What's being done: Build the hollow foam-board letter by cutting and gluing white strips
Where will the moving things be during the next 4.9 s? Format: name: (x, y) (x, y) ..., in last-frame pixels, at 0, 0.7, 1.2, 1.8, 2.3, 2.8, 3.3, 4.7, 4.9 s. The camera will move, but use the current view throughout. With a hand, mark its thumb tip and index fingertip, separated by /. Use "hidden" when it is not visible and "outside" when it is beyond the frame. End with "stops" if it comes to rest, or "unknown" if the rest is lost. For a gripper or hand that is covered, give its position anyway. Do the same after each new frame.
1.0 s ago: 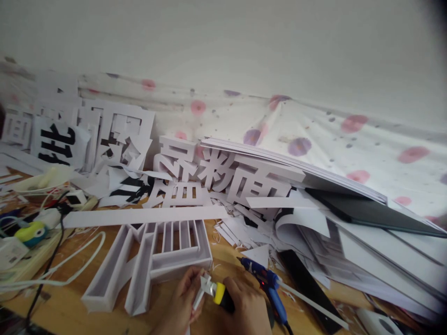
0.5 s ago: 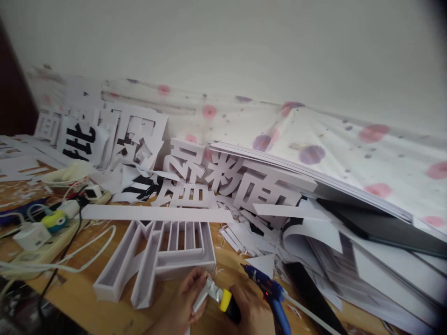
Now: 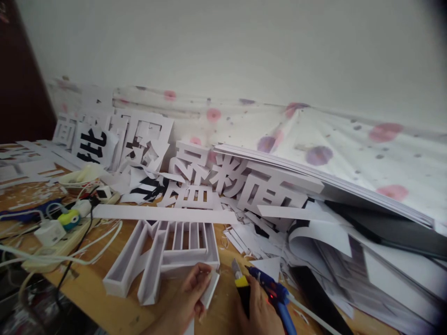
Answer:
yellow and black utility knife: (244, 291) (245, 311) stops
small white foam-board piece: (210, 289) (183, 288) (153, 282) (198, 269) (200, 265) (213, 246) (225, 225) (216, 233) (213, 231)
hollow white foam-board letter: (166, 251) (166, 251) (166, 251) (171, 253) (169, 249) (170, 248) (176, 242) (168, 250) (170, 251)
left hand: (212, 273)/(212, 275) (165, 283)/(173, 254) (150, 266)/(163, 250) (152, 271)/(158, 245) (160, 217)/(163, 208) (154, 198)/(151, 191) unknown
right hand: (242, 298)/(242, 277) (187, 282)/(185, 285) (162, 272)/(155, 266) (199, 254)/(198, 258) (198, 254)/(200, 256) (212, 242)/(214, 239) (218, 239)/(231, 225) (214, 235)/(213, 230) (211, 234)/(210, 234)

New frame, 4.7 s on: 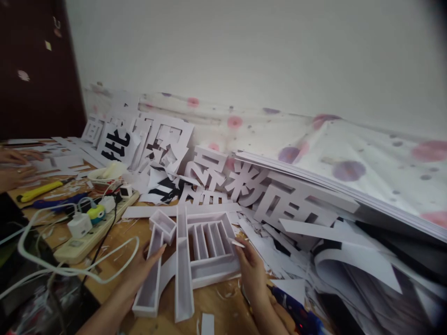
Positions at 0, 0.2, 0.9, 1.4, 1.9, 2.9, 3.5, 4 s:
small white foam-board piece: (237, 244) (235, 241) (202, 284) (198, 295) hidden hidden hidden hidden
hollow white foam-board letter: (187, 256) (190, 257) (195, 252) stops
left hand: (163, 242)/(162, 240) (166, 245)/(159, 238) (196, 263)/(204, 250) (193, 269)/(204, 254) stops
right hand: (236, 245)/(234, 240) (234, 244)/(231, 244) (207, 282)/(201, 277) (202, 298)/(197, 303) (201, 303)/(199, 312) (202, 302)/(200, 305) (215, 313)/(193, 296) (200, 308)/(197, 309)

